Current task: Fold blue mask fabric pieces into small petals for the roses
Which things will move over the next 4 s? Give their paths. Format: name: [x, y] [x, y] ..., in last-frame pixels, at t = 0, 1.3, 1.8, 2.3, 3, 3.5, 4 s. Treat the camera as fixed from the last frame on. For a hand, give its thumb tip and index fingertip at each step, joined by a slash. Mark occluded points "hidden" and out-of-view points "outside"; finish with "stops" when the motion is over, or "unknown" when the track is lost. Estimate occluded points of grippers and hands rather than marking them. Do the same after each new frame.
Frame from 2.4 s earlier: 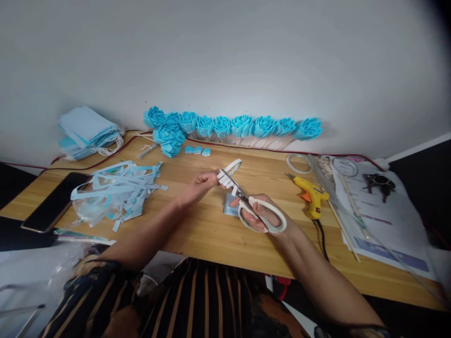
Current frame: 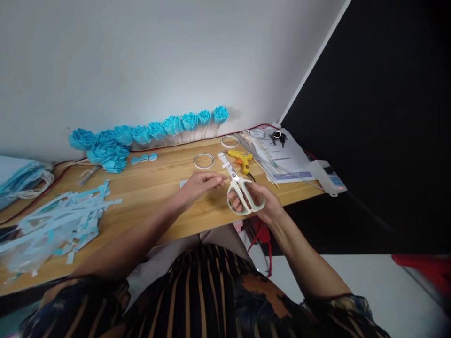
white-handled scissors: [240, 188] [204, 204] [223, 192] [216, 193] [215, 187] stops
thin white tape roll: [204, 161] [204, 161] [204, 161] [204, 161] [204, 161] [202, 161] [209, 146]
blue and white mask fabric piece: [184, 184] [184, 184] [184, 184] [184, 184] [197, 185] stops
left hand: [223, 179]/[226, 182] [206, 219]/[213, 212] [208, 214]/[214, 202] [183, 177]/[185, 186] [195, 194]/[199, 192] stops
right hand: [250, 182]/[232, 188] [229, 199]/[224, 198] [239, 188]/[239, 194] [221, 181]/[221, 182] [225, 196]/[220, 183] [208, 163]/[206, 164] [211, 153]/[212, 155]

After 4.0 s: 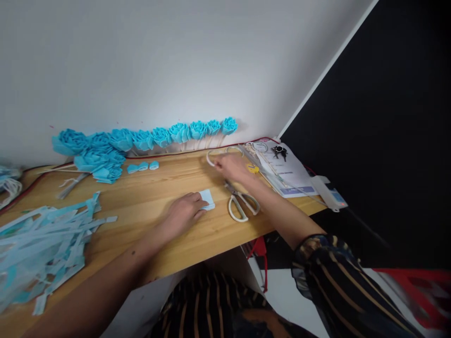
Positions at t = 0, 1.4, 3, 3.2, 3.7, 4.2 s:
thin white tape roll: [217, 157] [230, 153] stops
blue and white mask fabric piece: [205, 199] [193, 194] [184, 181] [173, 171] [181, 175] [180, 171]
small bunch of mask fabric pieces: hidden [195, 200] [184, 196] stops
left hand: [203, 209]/[208, 207] [184, 182]/[188, 179] [185, 179]/[184, 181] [173, 169]/[175, 172] [180, 174]/[182, 175] [176, 170]/[185, 177]
right hand: [219, 164]/[219, 166] [193, 189]/[197, 191] [195, 173]/[184, 163] [199, 169]/[190, 160] [193, 175]/[190, 176] [194, 171]/[195, 172]

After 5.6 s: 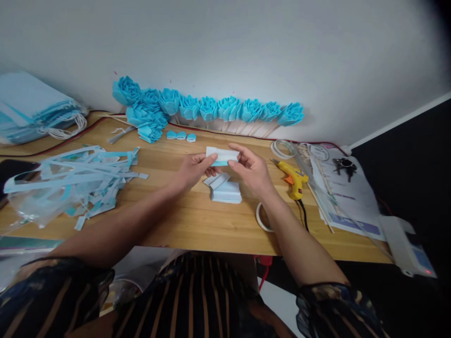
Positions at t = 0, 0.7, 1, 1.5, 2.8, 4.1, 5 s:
left hand: [222, 154]/[219, 168] [220, 157]/[215, 164] [224, 163]/[216, 167] [224, 160]/[216, 168] [225, 160]/[214, 167] [221, 158]/[217, 166] [221, 158]/[218, 167]
right hand: [227, 162]/[227, 145] [222, 165]/[221, 149] [223, 165]/[218, 154] [225, 164]/[218, 157] [220, 169]/[217, 154] [226, 167]/[218, 171] [227, 162]/[227, 162]

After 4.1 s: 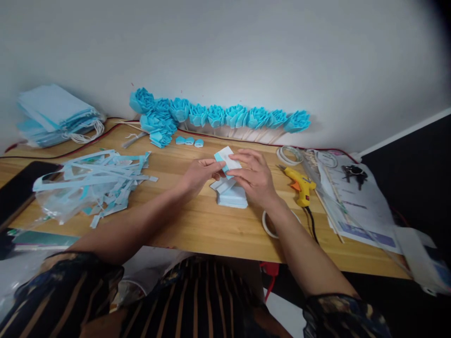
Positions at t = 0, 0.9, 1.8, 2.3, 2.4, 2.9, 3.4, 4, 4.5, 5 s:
blue and white mask fabric piece: [227, 160] [226, 157] [228, 159] [230, 164] [230, 164] [232, 164] [231, 171] [227, 174] stops
left hand: [228, 163]/[224, 171] [228, 163]/[224, 172] [230, 167]/[226, 175] [229, 167]/[224, 171] [229, 167]/[224, 171] [230, 165]/[225, 172] [232, 173]/[225, 178] [227, 167]/[224, 175] [232, 168]/[225, 177] [227, 165]/[226, 171]
right hand: [232, 172]/[225, 175] [234, 166]/[233, 167] [234, 165]/[232, 156] [232, 167]/[228, 165] [232, 167]/[229, 166] [229, 170]/[232, 170] [232, 167]/[233, 166] [236, 172]/[231, 170] [236, 171]/[231, 170] [238, 164]/[230, 161]

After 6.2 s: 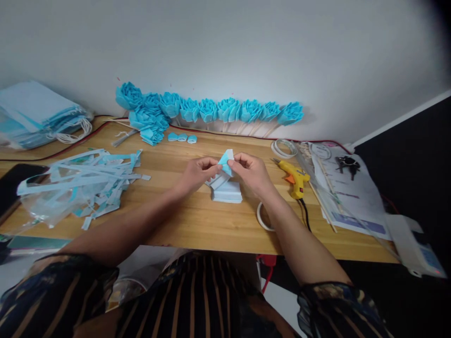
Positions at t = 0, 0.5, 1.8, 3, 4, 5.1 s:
right hand: [228, 162]/[233, 169] [225, 164]/[224, 168] [226, 161]/[229, 167] [227, 160]/[228, 161] stops

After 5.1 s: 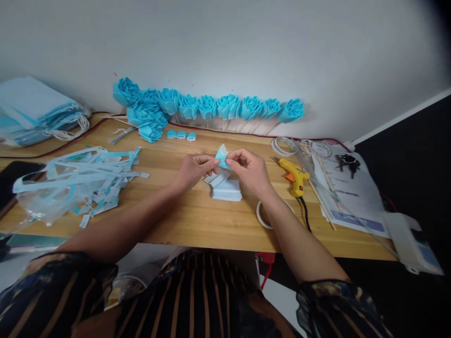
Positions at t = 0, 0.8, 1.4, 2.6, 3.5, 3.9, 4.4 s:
left hand: [221, 161]/[218, 171] [222, 160]/[218, 172] [220, 161]/[217, 166] [222, 159]/[216, 165] [219, 156]/[215, 165] [218, 151]/[216, 166] [225, 163]/[217, 168]

